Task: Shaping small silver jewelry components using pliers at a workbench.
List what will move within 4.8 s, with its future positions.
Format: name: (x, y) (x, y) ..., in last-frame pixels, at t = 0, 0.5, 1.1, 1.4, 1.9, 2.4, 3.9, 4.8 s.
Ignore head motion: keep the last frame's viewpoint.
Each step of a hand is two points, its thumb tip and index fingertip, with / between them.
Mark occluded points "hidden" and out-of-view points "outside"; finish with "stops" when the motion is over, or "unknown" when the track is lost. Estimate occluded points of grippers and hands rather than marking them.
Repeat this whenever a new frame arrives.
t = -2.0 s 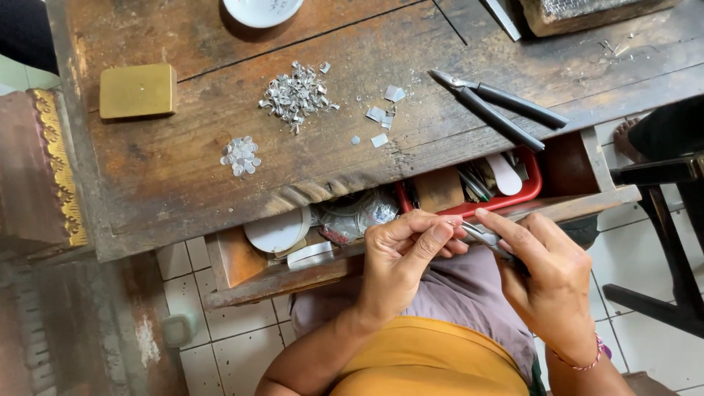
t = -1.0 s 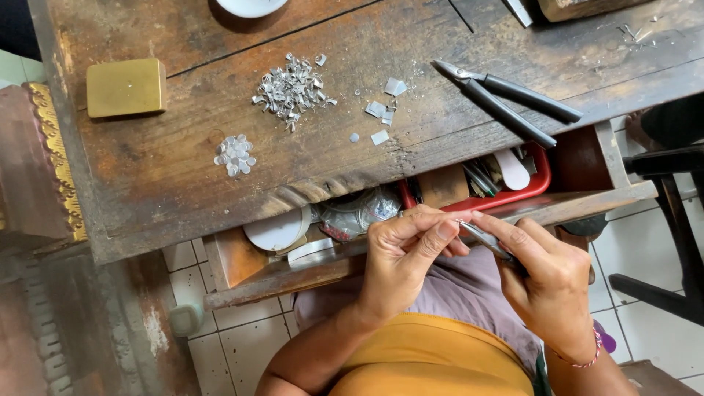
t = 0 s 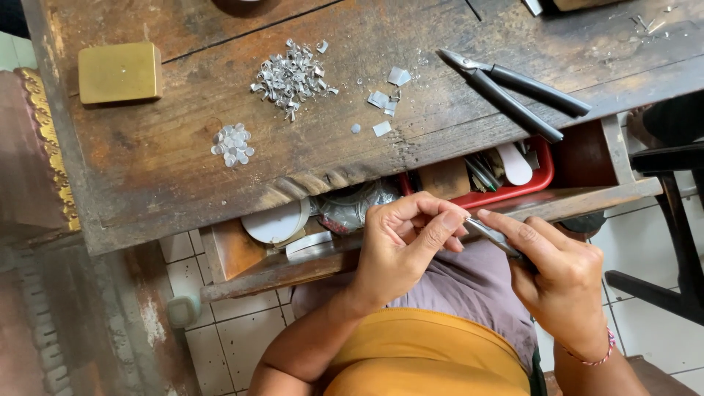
pointed metal pliers: (507, 245) (516, 245) (529, 243) (519, 221) (503, 231) (505, 238) (525, 250) (545, 221)
silver chain bracelet: (462, 221) (429, 230) (434, 233) (449, 202) (451, 210) (452, 217) (476, 234) (477, 221)
left hand: (455, 216)/(464, 219) (465, 229)/(468, 210) (462, 232)/(466, 230) (447, 208)/(455, 208) (452, 215)/(455, 218) (455, 223)/(456, 226) (474, 240)/(471, 243) (460, 240)/(477, 233)
right hand: (530, 246)/(487, 213) (535, 255)/(490, 216) (544, 260)/(502, 219) (528, 224)/(505, 185) (517, 234)/(480, 202) (526, 237)/(481, 207) (512, 234)/(493, 231) (535, 218)/(520, 203)

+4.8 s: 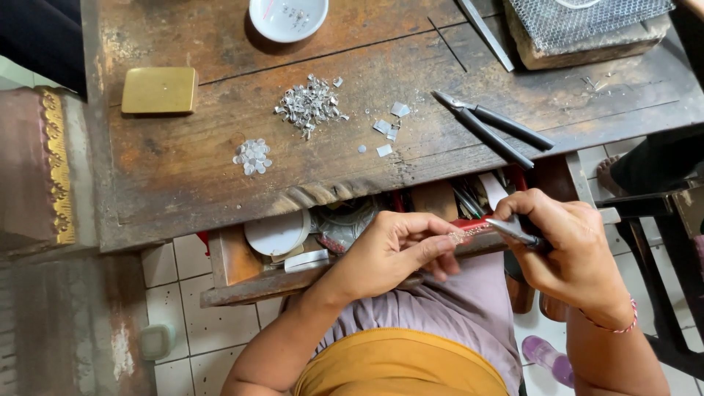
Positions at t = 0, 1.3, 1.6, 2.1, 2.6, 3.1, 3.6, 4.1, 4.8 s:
pointed metal pliers: (525, 234) (484, 242) (485, 242) (482, 228) (484, 230) (474, 226) (464, 226) (476, 238) (482, 243)
silver chain bracelet: (466, 232) (440, 229) (438, 229) (433, 222) (416, 232) (429, 216) (429, 220) (421, 215) (433, 224)
left hand: (452, 245)/(467, 242) (440, 237)/(439, 233) (437, 236)/(441, 234) (433, 228)/(434, 228) (442, 227)/(440, 220) (425, 217)/(430, 220) (425, 220)/(429, 218) (411, 214)/(416, 215) (428, 223)/(430, 226)
right hand: (516, 232)/(503, 218) (465, 235)/(457, 230) (456, 235)/(455, 233) (441, 223)/(438, 214) (449, 224)/(443, 222) (445, 219)/(439, 216) (442, 220)/(437, 220) (471, 229)/(451, 205) (491, 235)/(461, 214)

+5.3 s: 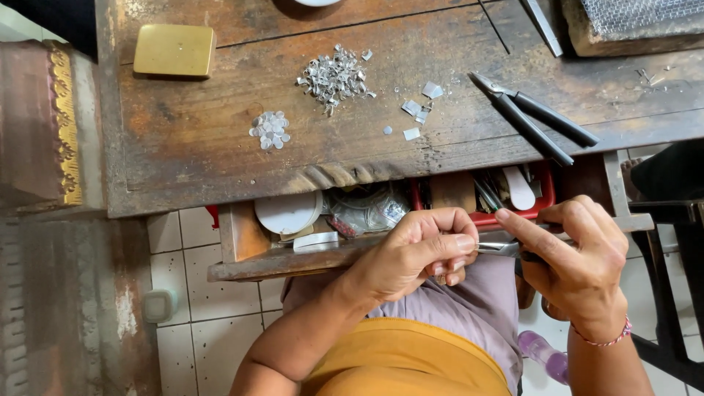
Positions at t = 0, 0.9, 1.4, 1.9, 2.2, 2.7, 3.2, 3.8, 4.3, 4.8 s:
pointed metal pliers: (517, 251) (523, 256) (540, 245) (525, 245) (525, 243) (517, 244) (520, 243) (519, 250) (528, 245) (515, 246)
silver chain bracelet: (473, 247) (483, 248) (482, 224) (481, 222) (477, 221) (447, 219) (442, 228) (473, 229) (471, 223) (468, 218)
left hand: (471, 240)/(469, 252) (482, 243)/(473, 253) (479, 228)/(479, 232) (477, 224)/(480, 225) (474, 219)/(476, 221) (473, 214)/(475, 216) (473, 225)/(471, 224) (473, 234)/(476, 238) (475, 227)/(469, 225) (467, 225)/(471, 221)
right hand: (550, 227)/(503, 213) (552, 234)/(509, 222) (559, 241)/(522, 206) (534, 236)/(505, 210) (534, 234)/(504, 206) (538, 247)/(496, 212) (537, 239)/(501, 204) (523, 249)/(493, 223) (539, 254)/(502, 213) (519, 254)/(494, 224)

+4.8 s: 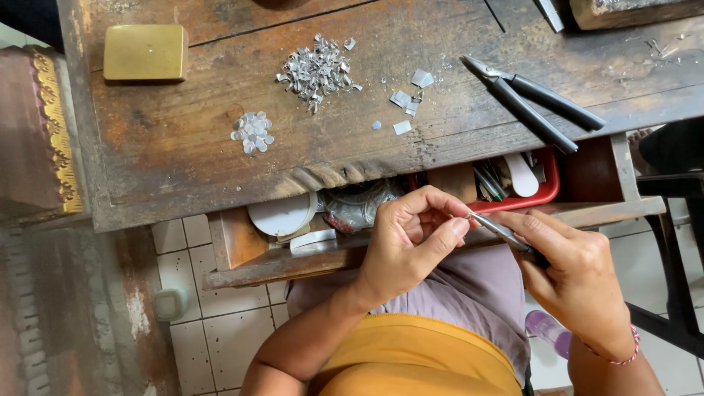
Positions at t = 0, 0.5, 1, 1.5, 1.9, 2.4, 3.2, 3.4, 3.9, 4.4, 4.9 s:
pointed metal pliers: (517, 240) (512, 245) (537, 239) (528, 250) (508, 248) (507, 211) (597, 186) (638, 186) (598, 186) (543, 222) (506, 227)
silver chain bracelet: (465, 217) (461, 213) (466, 221) (441, 252) (425, 242) (427, 229) (449, 213) (450, 215) (457, 230) (450, 215) (434, 221)
left hand: (464, 224)/(469, 219) (465, 217)/(463, 217) (465, 225)/(471, 222) (473, 253)/(472, 237) (459, 238)/(455, 237) (452, 221)/(450, 216) (414, 229)/(414, 215) (410, 235)/(397, 240) (413, 270)/(379, 295) (430, 228)/(429, 225) (424, 216)/(430, 212)
right hand: (522, 247)/(494, 218) (516, 251)/(489, 217) (521, 228)/(506, 210) (489, 237)/(491, 238) (489, 237)/(477, 228) (473, 207)/(470, 211) (537, 193)/(536, 200) (554, 191)/(559, 198) (522, 199)/(523, 198) (493, 209)/(484, 212) (455, 218)/(461, 220)

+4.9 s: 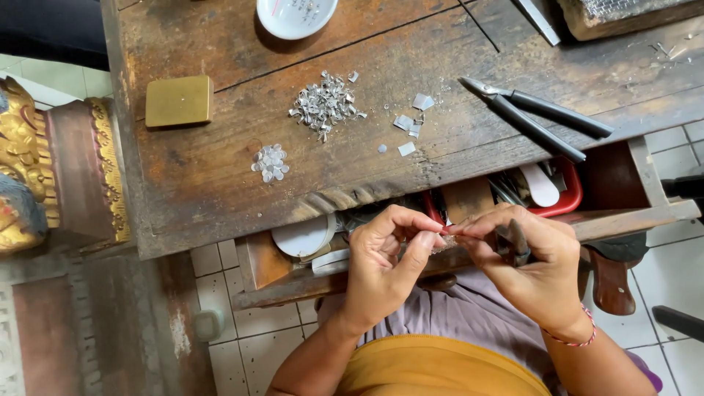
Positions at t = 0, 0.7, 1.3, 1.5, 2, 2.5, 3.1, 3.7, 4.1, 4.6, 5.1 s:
pointed metal pliers: (517, 242) (478, 259) (494, 262) (496, 260) (517, 231) (506, 243) (496, 243) (503, 234) (491, 245) (487, 246) (534, 200)
silver chain bracelet: (443, 239) (412, 246) (431, 244) (437, 240) (442, 236) (441, 231) (423, 236) (222, 189) outside (181, 13) (169, 29)
left hand: (432, 234)/(438, 230) (432, 238)/(425, 227) (435, 236)/(425, 229) (436, 233)/(425, 230) (428, 229)/(425, 226) (444, 234)/(440, 233) (434, 232)/(432, 236) (204, 168)/(204, 170) outside (185, 17)/(186, 9) outside
right hand: (464, 235)/(470, 236) (459, 254)/(452, 235) (455, 250)/(459, 239) (456, 246)/(461, 240) (460, 232)/(477, 224) (458, 232)/(472, 225) (456, 231)/(461, 225) (460, 235)/(466, 228) (464, 241)/(456, 227) (468, 240)/(455, 231) (490, 216)/(491, 210)

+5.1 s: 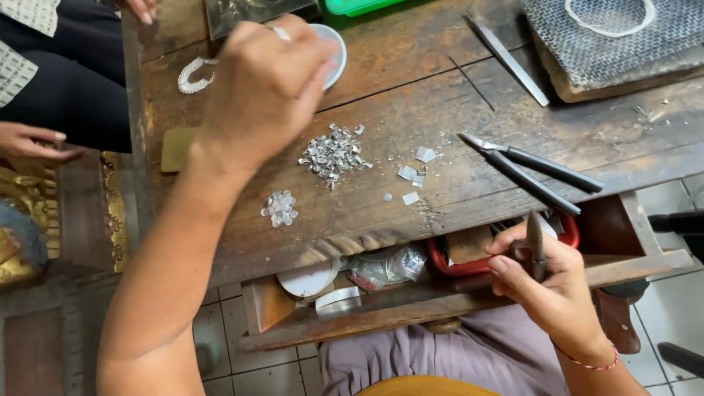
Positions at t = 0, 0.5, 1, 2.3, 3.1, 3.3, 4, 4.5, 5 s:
pointed metal pliers: (536, 251) (508, 265) (579, 142) (515, 115) stops
black-handled cutters: (526, 169) (526, 169) (526, 169) (524, 113) (506, 179) (488, 183) (491, 184) (480, 155) (481, 158)
small silver disc: (387, 197) (387, 197) hidden (419, 152) (419, 164) (405, 159) (412, 162) (411, 158) (406, 160)
left hand: (327, 58)/(332, 54) (388, 170)/(375, 168) (396, 200)/(374, 195) (425, 162)/(418, 153) (416, 171)/(421, 160) (408, 168)/(412, 152) (411, 165)/(414, 154) (417, 170)/(417, 148) (416, 172)/(402, 157)
right hand: (493, 261)/(494, 254) (482, 266)/(482, 257) (587, 151)/(589, 125) (487, 128)/(493, 117) (477, 164)/(480, 156) (469, 162)/(460, 160) (472, 163)/(464, 152) (472, 147)/(461, 123) (484, 149)/(455, 129)

